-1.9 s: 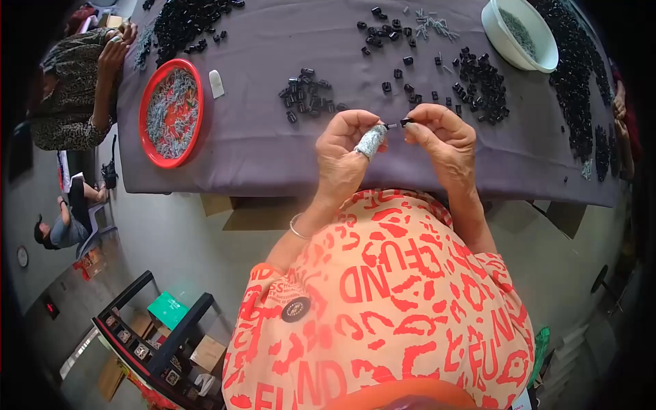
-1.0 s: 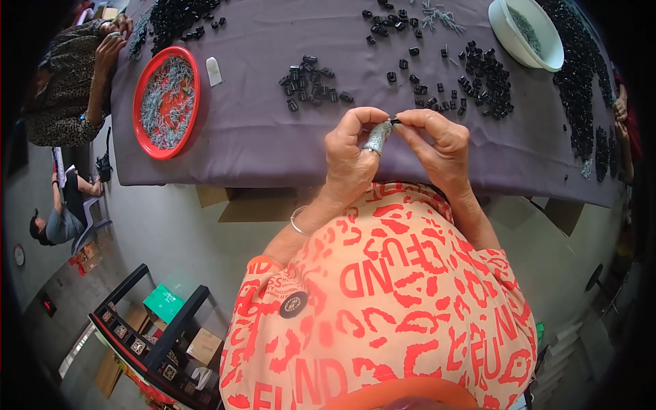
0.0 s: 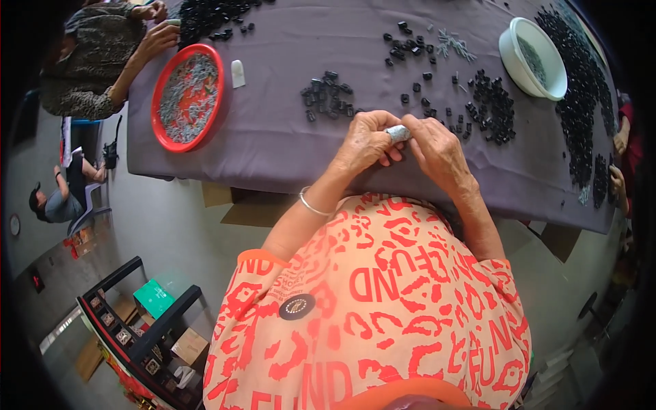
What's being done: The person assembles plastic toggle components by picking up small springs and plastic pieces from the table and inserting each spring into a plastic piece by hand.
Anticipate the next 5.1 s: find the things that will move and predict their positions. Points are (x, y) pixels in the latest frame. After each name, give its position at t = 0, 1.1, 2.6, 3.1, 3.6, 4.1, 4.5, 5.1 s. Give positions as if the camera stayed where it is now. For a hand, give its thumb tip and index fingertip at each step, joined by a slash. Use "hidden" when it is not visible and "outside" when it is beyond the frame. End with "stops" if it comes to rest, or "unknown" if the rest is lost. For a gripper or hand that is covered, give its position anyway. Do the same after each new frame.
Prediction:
small metal spring: hidden hidden (459, 116) (456, 115) (421, 124) (406, 134) (404, 138) (399, 128)
black toggle plunger: hidden hidden hidden hidden (410, 124) (403, 134) (401, 139) (395, 129)
left hand: (403, 132)/(404, 132) (391, 136)/(391, 127) (440, 79)/(435, 68) (446, 81)/(450, 73) (405, 125)/(408, 117) (396, 139)/(400, 127) (395, 143)/(394, 128) (387, 133)/(384, 122)
right hand: (414, 138)/(407, 118) (372, 137)/(368, 110) (463, 119)/(467, 116) (459, 120)/(463, 115) (430, 128)/(430, 122) (415, 142)/(413, 134) (411, 139)/(411, 134) (410, 106)/(407, 93)

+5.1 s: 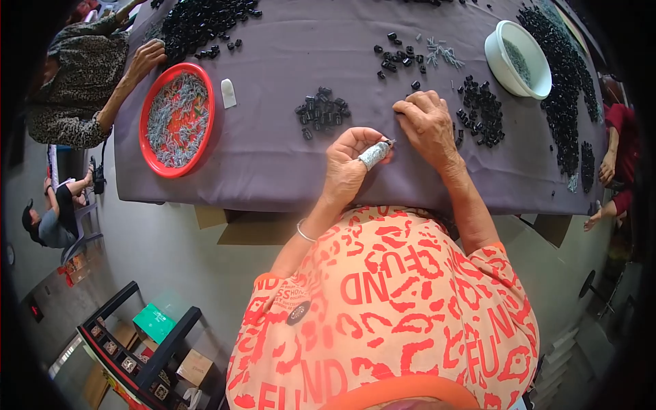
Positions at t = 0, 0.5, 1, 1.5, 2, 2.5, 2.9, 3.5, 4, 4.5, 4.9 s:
small metal spring: (394, 140) (396, 140) (401, 139) (404, 147) (407, 148) (408, 149) hidden hidden hidden hidden hidden
black toggle plunger: (390, 142) (390, 141) (396, 140) (398, 147) (399, 150) (401, 150) (403, 154) (397, 153) (398, 156) hidden hidden
black toggle housing: (400, 104) (398, 102) (412, 135) (417, 143) (422, 146) (423, 149) (410, 155) (404, 155) (402, 157) (395, 148) hidden
left hand: (382, 146)/(378, 136) (384, 145)/(381, 136) (390, 146)/(385, 133) (393, 154)/(386, 140) (392, 157)/(387, 143) (396, 158)/(390, 142) (399, 162)/(394, 146) (390, 161)/(390, 147) (395, 163)/(393, 151) (376, 152)/(383, 135) (392, 146)/(389, 143)
right hand: (402, 117)/(398, 105) (405, 107)/(402, 98) (418, 137)/(413, 124) (421, 144)/(416, 133) (419, 152)/(420, 137) (423, 155)/(425, 139) (415, 160)/(415, 149) (409, 159)/(411, 151) (405, 161)/(408, 153) (403, 150)/(401, 137) (400, 152)/(397, 133)

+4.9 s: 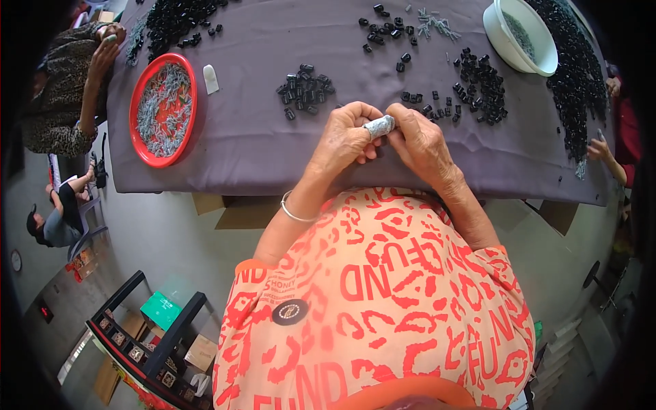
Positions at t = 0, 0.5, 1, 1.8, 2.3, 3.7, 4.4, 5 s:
small metal spring: (447, 56) (447, 56) (447, 56) (454, 84) (458, 103) hidden hidden (393, 115)
left hand: (385, 124)/(382, 121) (372, 136)/(362, 109) (370, 132)/(362, 107) (347, 96)/(344, 80) (422, 97)/(421, 86) (379, 105)/(386, 94) (356, 103)/(353, 90) (383, 118)/(377, 90)
right hand: (393, 130)/(389, 110) (335, 143)/(328, 108) (339, 142)/(330, 108) (441, 72)/(444, 68) (460, 106)/(462, 100) (409, 111)/(412, 105) (391, 117)/(393, 112) (401, 117)/(401, 109)

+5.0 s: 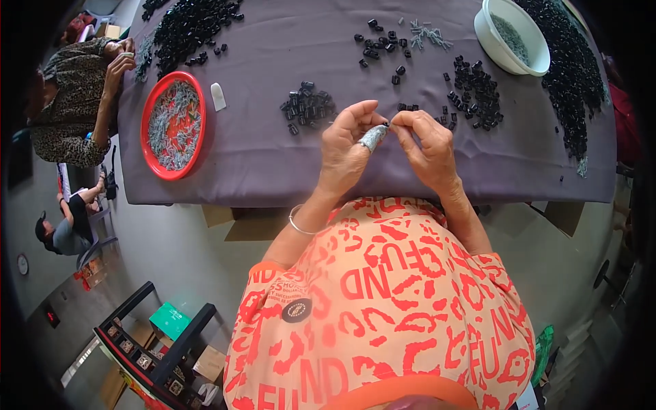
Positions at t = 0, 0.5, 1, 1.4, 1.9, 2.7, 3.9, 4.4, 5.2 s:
black toggle housing: (401, 71) (401, 71) (401, 71) (401, 71) (401, 71) (403, 69) (402, 122) (397, 132) (383, 130)
left hand: (381, 130)/(374, 103) (377, 138)/(371, 109) (375, 135)/(379, 127) stops
right hand: (399, 127)/(398, 120) (390, 135)/(389, 128) (391, 130)/(391, 126) (394, 132)/(391, 127) (391, 131)/(391, 127) (406, 71)/(408, 62) (407, 129)/(404, 116) (405, 139)/(403, 128) (394, 134)/(392, 126)

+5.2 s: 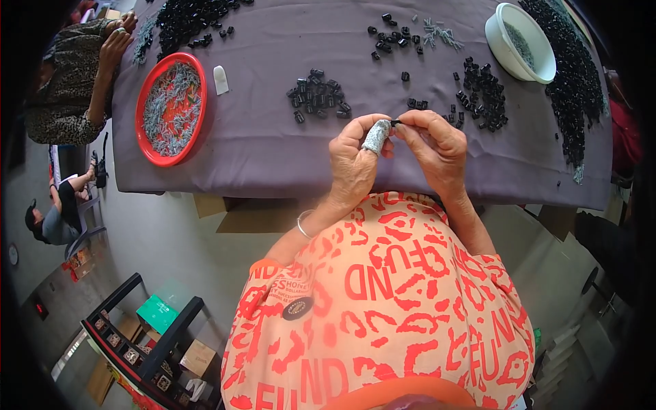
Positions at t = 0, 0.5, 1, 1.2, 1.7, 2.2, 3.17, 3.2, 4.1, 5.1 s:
left hand: (384, 128)/(388, 119) (386, 131)/(388, 118) (386, 120)/(390, 119) (391, 125)/(393, 128) (394, 130)/(396, 125) (387, 138)/(380, 121) (362, 115)/(363, 105) (358, 113)/(359, 103) (400, 82)/(397, 72) (381, 108)/(380, 97)
right hand: (403, 128)/(402, 120) (406, 128)/(405, 120) (399, 126)/(393, 105) (400, 135)/(393, 114) (399, 131)/(390, 100) (350, 144)/(337, 111) (449, 85)/(448, 76) (452, 87)/(452, 79) (424, 75)/(427, 70) (437, 95)/(439, 93)

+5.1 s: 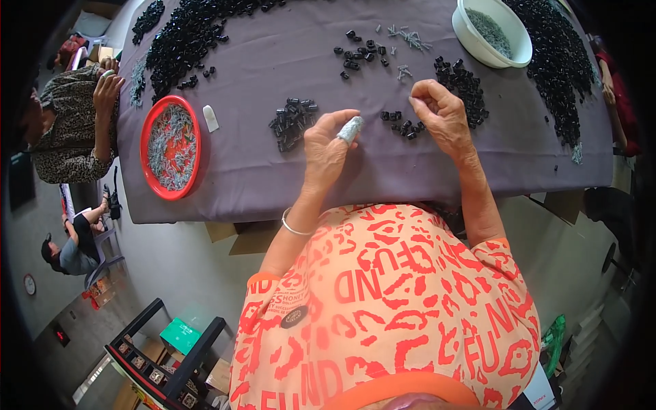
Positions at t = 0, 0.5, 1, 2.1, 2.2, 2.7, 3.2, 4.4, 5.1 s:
small metal spring: (411, 97) (413, 107) (416, 114) (384, 130) (380, 132) (373, 139) (372, 147) (374, 147) (365, 139)
black toggle plunger: hidden hidden (397, 115) (369, 127) (369, 130) (370, 140) (369, 148) (369, 147) (359, 141)
left hand: (357, 124)/(355, 113) (361, 121)/(362, 111) (385, 119)/(387, 109) (355, 128)/(362, 117) (357, 134)/(364, 121) (364, 145)/(358, 133) (363, 154)/(358, 141) (362, 152)/(367, 147) (354, 145)/(358, 137)
right hand: (412, 101)/(413, 98) (417, 108)/(418, 105) (421, 115)/(423, 111) (389, 132)/(391, 126) (386, 135)/(388, 130) (380, 141)/(380, 137) (376, 153)/(376, 145) (382, 145)/(381, 138) (389, 128)/(383, 116)

